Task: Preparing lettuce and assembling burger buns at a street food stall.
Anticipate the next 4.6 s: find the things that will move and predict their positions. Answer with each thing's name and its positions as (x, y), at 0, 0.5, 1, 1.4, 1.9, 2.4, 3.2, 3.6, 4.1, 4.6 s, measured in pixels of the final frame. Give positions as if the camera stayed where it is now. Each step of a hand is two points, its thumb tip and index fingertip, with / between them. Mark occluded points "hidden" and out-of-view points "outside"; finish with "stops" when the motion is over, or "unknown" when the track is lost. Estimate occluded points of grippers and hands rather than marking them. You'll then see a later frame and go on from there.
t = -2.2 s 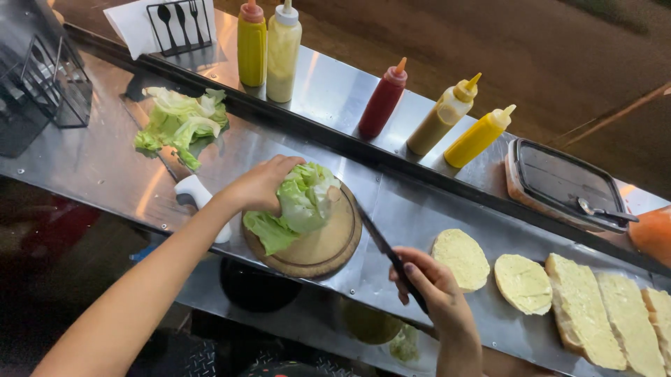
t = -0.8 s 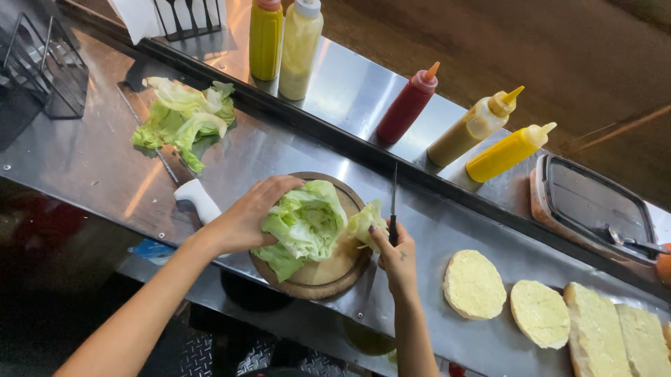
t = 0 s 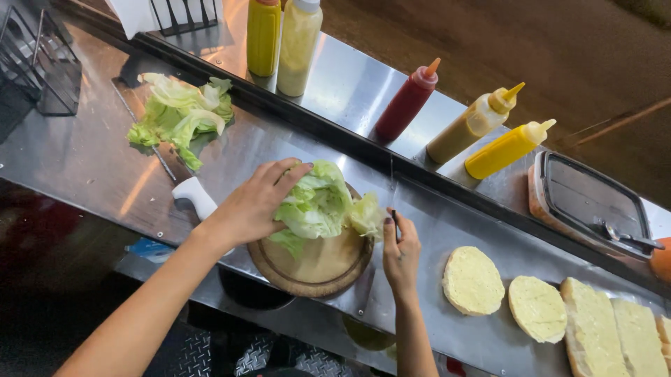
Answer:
head of lettuce: (312, 204) (323, 203) (325, 202) (326, 208) (327, 208) (320, 207) (308, 203) (291, 200) (289, 195) (291, 200)
small black-handled knife: (394, 209) (385, 228) (354, 194) (356, 208) (370, 228) (346, 240) (354, 248) (343, 253) (336, 254) (335, 251)
left hand: (290, 225)/(309, 169) (314, 226)/(323, 168) (308, 224)/(332, 170) (307, 230)/(332, 178) (309, 232)/(327, 175) (304, 235)/(316, 181) (311, 229)/(306, 162) (312, 192)/(323, 196) (319, 195)/(323, 194) (316, 195)/(318, 186)
right hand: (390, 215)/(389, 209) (412, 252)/(395, 231) (386, 200)/(369, 206) (381, 208)/(374, 219) (383, 229)/(383, 243) (352, 235)/(344, 237) (363, 271)/(363, 265) (345, 272)/(351, 261) (339, 278)/(348, 271) (340, 277)/(348, 269)

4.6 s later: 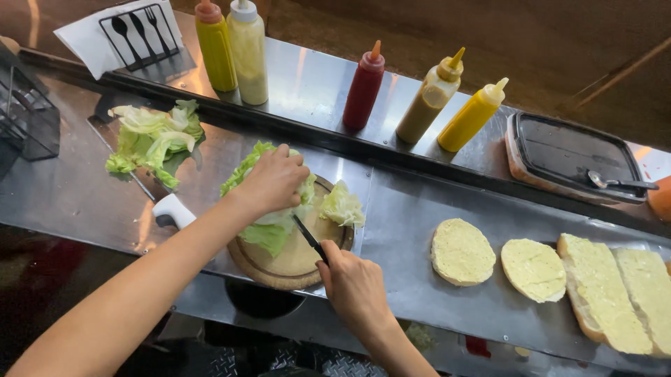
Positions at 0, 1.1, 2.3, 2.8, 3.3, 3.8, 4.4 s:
small black-handled knife: (312, 241) (321, 241) (320, 279) (312, 262) (342, 274) (348, 275) (376, 287)
small lettuce trimming: hidden hidden (296, 248) (297, 245) (251, 232) hidden hidden
left hand: (292, 192)/(293, 184) (205, 93)/(208, 88) (297, 262)/(295, 236) (300, 255)/(297, 247) (244, 237)/(245, 222) (168, 135)/(163, 134) (305, 254)/(312, 239)
right hand: (322, 266)/(328, 256) (324, 259)/(330, 242) (336, 314)/(328, 285) (328, 292)/(316, 268) (361, 304)/(348, 281) (368, 304)/(358, 283) (392, 318)/(384, 293)

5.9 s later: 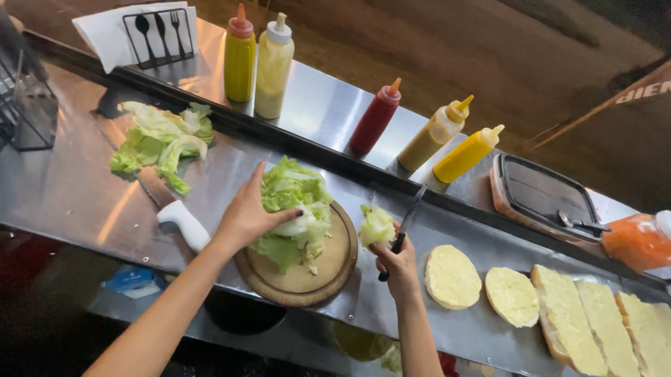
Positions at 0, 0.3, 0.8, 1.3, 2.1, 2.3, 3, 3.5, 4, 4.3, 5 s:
head of lettuce: (294, 207) (297, 201) (245, 162) (245, 162) (245, 162) (245, 162) (245, 162) (245, 162) (244, 149) (245, 150) (248, 167)
small black-handled knife: (404, 228) (409, 242) (395, 241) (372, 227) (377, 203) (376, 237) (398, 259) (333, 204) (284, 156) (273, 160) (272, 168)
pale lettuce core chunk: (376, 226) (382, 242) (376, 250) (348, 244) (183, 116) (190, 108) stops
chopped lettuce scraps: (310, 259) (310, 259) (310, 259) (310, 259) (310, 259) (310, 259) (313, 266) (191, 141) hidden hidden hidden
left hand: (299, 211)/(264, 159) (303, 204)/(276, 153) (311, 186)/(298, 160) (321, 235)/(331, 230) (155, 111)/(159, 105) (190, 129)/(194, 105) (314, 273)/(312, 270) (205, 148)/(205, 141) (266, 172)/(262, 168) (251, 159)/(252, 154) (198, 149)/(203, 145)
right hand: (367, 242)/(386, 220) (379, 262)/(392, 238) (399, 260)/(379, 254) (366, 251)/(363, 255) (348, 215)/(346, 206) (360, 250)/(357, 244) (387, 272)/(384, 263) (323, 221)/(320, 210) (273, 175)/(269, 160) (261, 180)/(261, 163) (252, 188)/(262, 189)

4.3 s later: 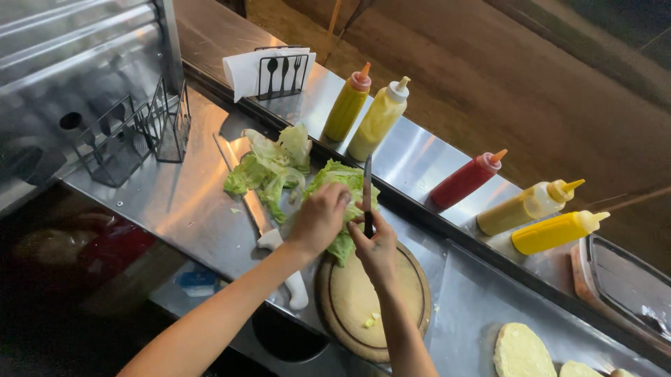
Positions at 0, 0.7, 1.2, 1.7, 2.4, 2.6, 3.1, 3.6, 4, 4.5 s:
head of lettuce: (342, 193) (334, 204) (337, 203) (322, 190) (352, 203) (369, 210) (383, 282) (390, 291) (381, 284) (384, 277)
small black-handled knife: (368, 207) (364, 214) (331, 232) (311, 213) (443, 311) (397, 368) (456, 343) (457, 316) (425, 334) (412, 316)
pale torn lettuce leaf: hidden (303, 191) (312, 197) (294, 120) hidden hidden hidden hidden hidden hidden
left hand: (345, 202)/(347, 197) (295, 182)/(299, 177) (304, 185)/(306, 179) (293, 121)/(297, 117) (353, 208)/(328, 175) (362, 229)/(354, 185) (355, 330)/(389, 292) (384, 319)/(390, 248) (372, 293)/(395, 248) (377, 309)/(389, 255)
right hand: (353, 225)/(355, 208) (342, 230)/(350, 232) (333, 243)/(322, 256) (312, 225)/(303, 237) (442, 332)/(433, 313) (404, 374)/(399, 374) (459, 362)/(454, 345) (461, 350)/(455, 328) (427, 360)/(428, 329) (416, 335)/(411, 318)

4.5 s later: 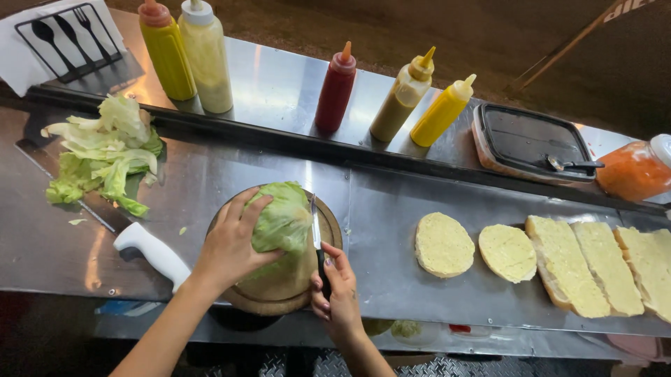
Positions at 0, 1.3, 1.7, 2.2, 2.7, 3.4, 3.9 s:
head of lettuce: (278, 223) (287, 213) (285, 217) (288, 221) (285, 223) (261, 232) (287, 224)
small black-handled knife: (319, 249) (285, 249) (322, 248) (340, 191) (388, 197) (333, 204) (361, 243)
lettuce stem slice: hidden hidden hidden (327, 197) (373, 206) (144, 125) hidden
left hand: (282, 256)/(270, 200) (292, 251)/(264, 193) (299, 257)/(265, 186) (291, 260)/(288, 197) (289, 255)/(282, 195) (135, 142)/(141, 149) (300, 257)/(275, 190)
right hand: (326, 265)/(321, 250) (296, 259)/(287, 244) (327, 262)/(313, 246) (321, 209)/(323, 212) (364, 212)/(363, 220) (328, 231)/(313, 222) (365, 262)/(349, 250)

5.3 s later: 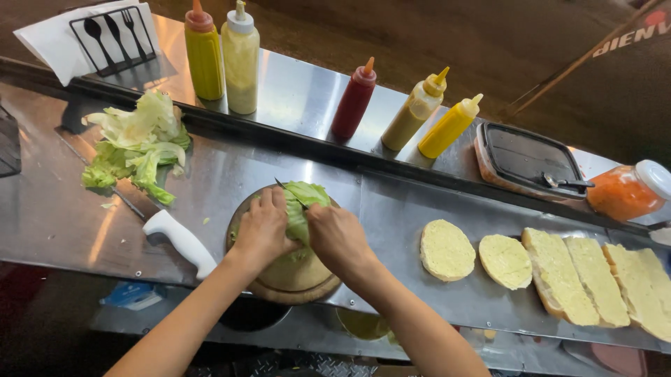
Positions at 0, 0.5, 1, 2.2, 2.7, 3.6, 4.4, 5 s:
head of lettuce: (296, 213) (299, 217) (300, 220) (290, 221) (263, 227) (278, 225) (295, 229) (290, 222)
small black-handled knife: (300, 203) (312, 231) (325, 266) (294, 228) (309, 249) (380, 205) (330, 247) (304, 214)
cut lettuce half: hidden hidden hidden (311, 212) (313, 221) (359, 198) stops
left hand: (301, 248)/(275, 194) (294, 246)/(277, 197) (299, 240)/(277, 198) (279, 251)/(276, 194) (266, 250)/(269, 192) (283, 251)/(280, 189) (310, 263)/(297, 196) (305, 241)/(281, 204)
right hand: (320, 227)/(322, 230) (320, 241)/(331, 252) (322, 270)/(338, 283) (304, 246)/(298, 231) (323, 269)/(320, 268) (381, 213)/(379, 199) (339, 274)/(337, 249) (312, 238)/(308, 218)

